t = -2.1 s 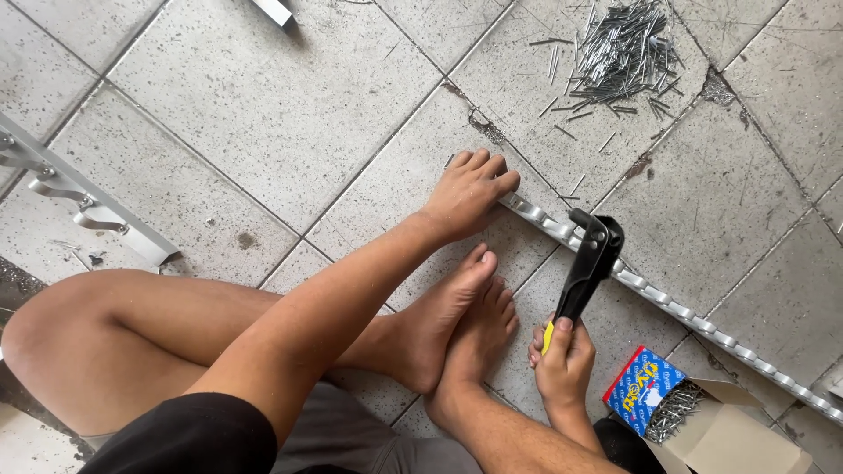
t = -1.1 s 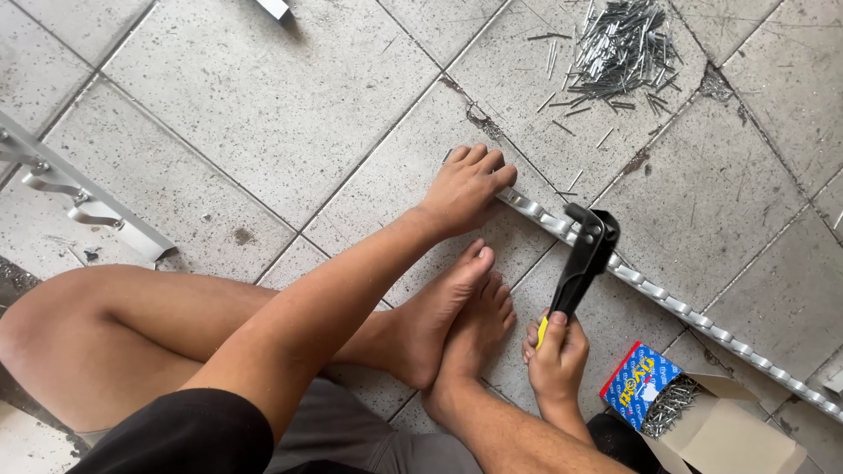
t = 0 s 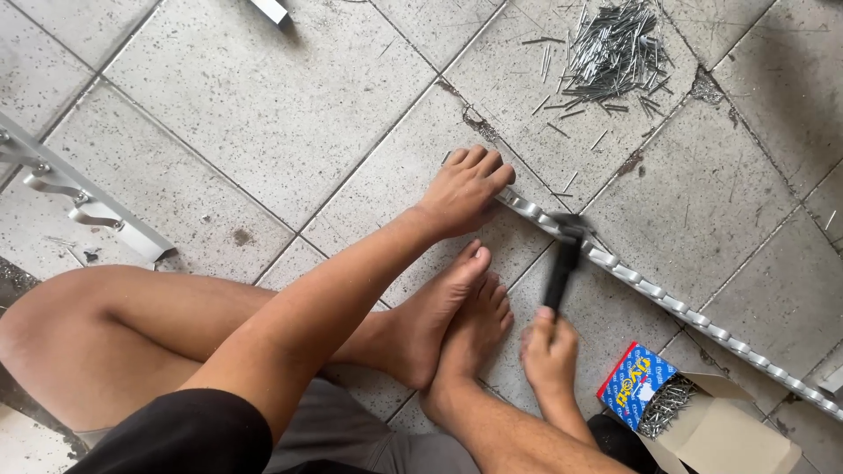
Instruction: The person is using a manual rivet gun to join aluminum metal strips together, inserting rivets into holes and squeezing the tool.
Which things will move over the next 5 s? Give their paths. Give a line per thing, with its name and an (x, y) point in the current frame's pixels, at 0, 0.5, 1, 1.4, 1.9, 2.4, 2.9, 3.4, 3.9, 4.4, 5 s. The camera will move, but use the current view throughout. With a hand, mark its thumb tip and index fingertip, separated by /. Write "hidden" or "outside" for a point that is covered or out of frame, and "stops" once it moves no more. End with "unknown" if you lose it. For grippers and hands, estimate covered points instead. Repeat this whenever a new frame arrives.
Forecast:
black rivet gun with yellow grips: (561, 273) (566, 274) (566, 330) (773, 240) (702, 284) (617, 338) (611, 326) (628, 295) (625, 292) (611, 304) (705, 306)
aluminum strip with wavy loops: (659, 295) (662, 296) (661, 296) (648, 295) (725, 326) stops
small silver rivet: hidden hidden hidden hidden hidden hidden (703, 408) (710, 363) (753, 356) (765, 352) (742, 196)
left hand: (503, 198)/(501, 177) (503, 204)/(504, 177) (507, 192)/(511, 166) (508, 215)/(518, 177) (603, 206)/(584, 133) (611, 398)/(605, 336) (632, 351)/(632, 318) (653, 323)/(641, 283) (648, 318)/(638, 278) (615, 303)/(605, 298) (739, 332)/(684, 293)
right hand: (549, 313)/(535, 330) (550, 315)/(537, 332) (549, 365)/(537, 383) (696, 273)/(676, 264) unknown

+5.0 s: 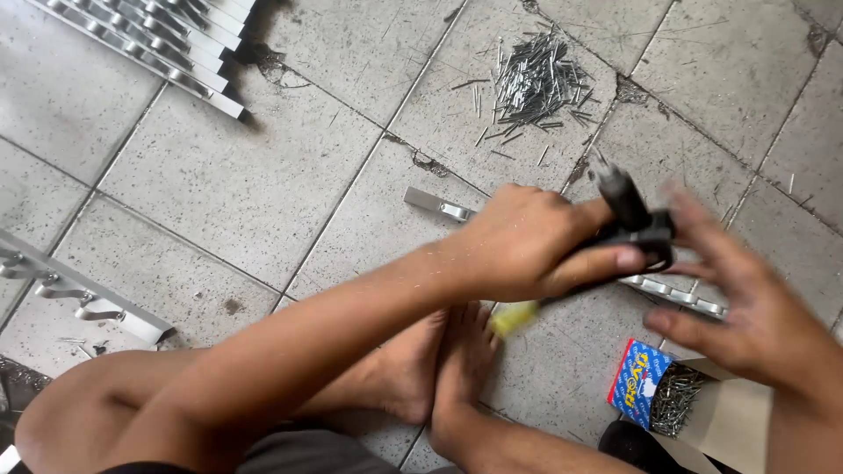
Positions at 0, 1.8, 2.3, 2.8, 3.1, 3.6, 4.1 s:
black rivet gun with yellow grips: (599, 253) (500, 282) (505, 288) (514, 281) (531, 287) (525, 289) (634, 317)
aluminum strip with wavy loops: (652, 287) (561, 295) (594, 295) (633, 303) (639, 297) (651, 307) (584, 243)
left hand: (620, 263)/(589, 248) (479, 242)/(500, 267) (486, 235)/(497, 253) (493, 230)/(521, 261) (501, 234)/(515, 258) (518, 236)/(530, 257) (628, 364)/(618, 332)

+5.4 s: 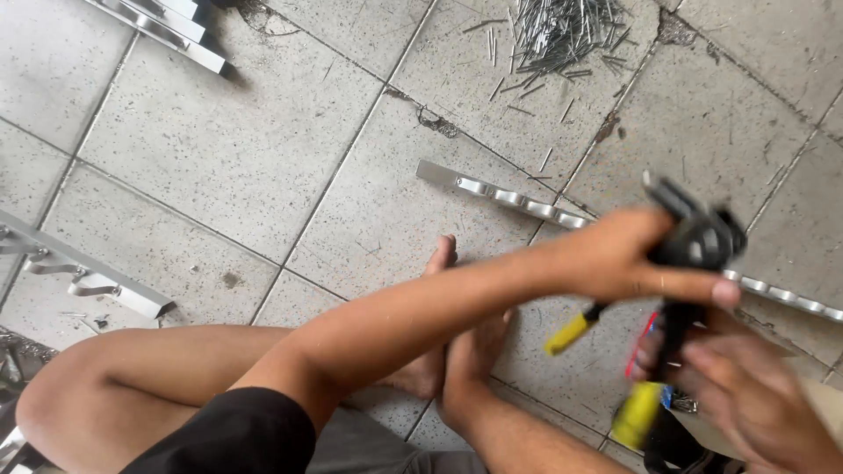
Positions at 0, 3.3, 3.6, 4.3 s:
aluminum strip with wavy loops: (586, 225) outside outside outside
left hand: (714, 296)/(676, 280) outside outside outside

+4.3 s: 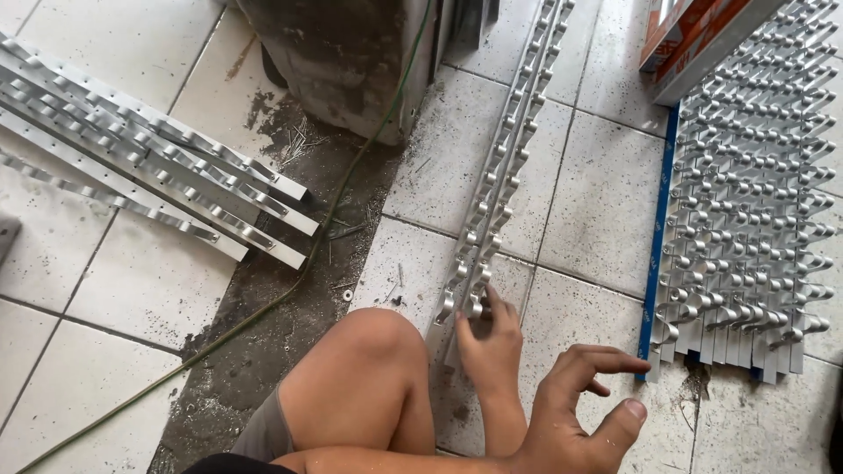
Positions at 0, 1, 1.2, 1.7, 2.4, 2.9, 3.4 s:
aluminum strip with wavy loops: (516, 145) (465, 240) (467, 242) (472, 244) (479, 250) stops
left hand: (628, 410)/(642, 371) (633, 434)/(636, 427) (637, 436)/(640, 429) (630, 419)/(632, 414) (624, 414)/(626, 414) (626, 415)/(627, 417) (623, 420)/(623, 421)
right hand: (460, 316)/(487, 284) (437, 347)/(463, 302) (420, 354)/(451, 313) (435, 335)/(463, 301) (451, 329)/(474, 300) stops

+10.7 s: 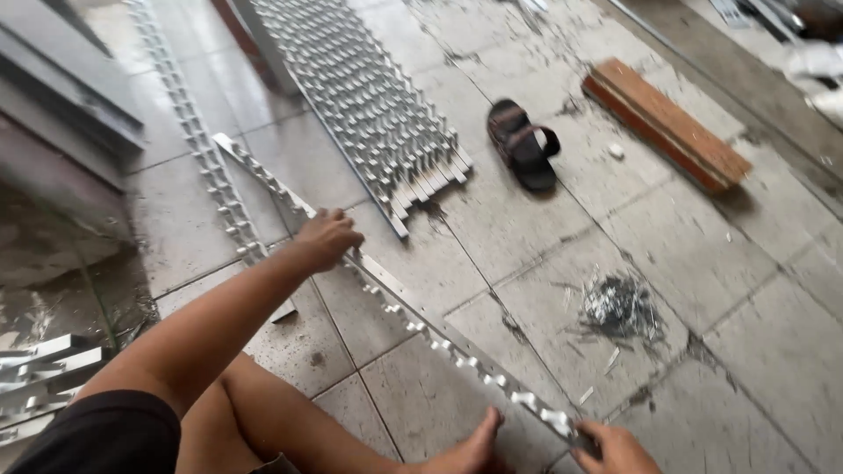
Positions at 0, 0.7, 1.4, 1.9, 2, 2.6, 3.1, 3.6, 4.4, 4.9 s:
aluminum strip with wavy loops: (389, 292) (411, 285) (437, 296) (409, 287) (381, 271) (369, 272) (365, 272) (363, 272) (369, 274) (381, 277)
left hand: (343, 255)/(356, 248) (456, 334)/(457, 336) (465, 332)/(475, 329) (459, 338)/(464, 338) (450, 336)/(457, 334) (442, 332)/(447, 328) (424, 320)/(431, 319) (425, 322)/(424, 323) (425, 348)/(433, 317) (439, 344)/(439, 329)
right hand: (582, 460)/(580, 436) outside outside outside outside outside outside outside outside outside

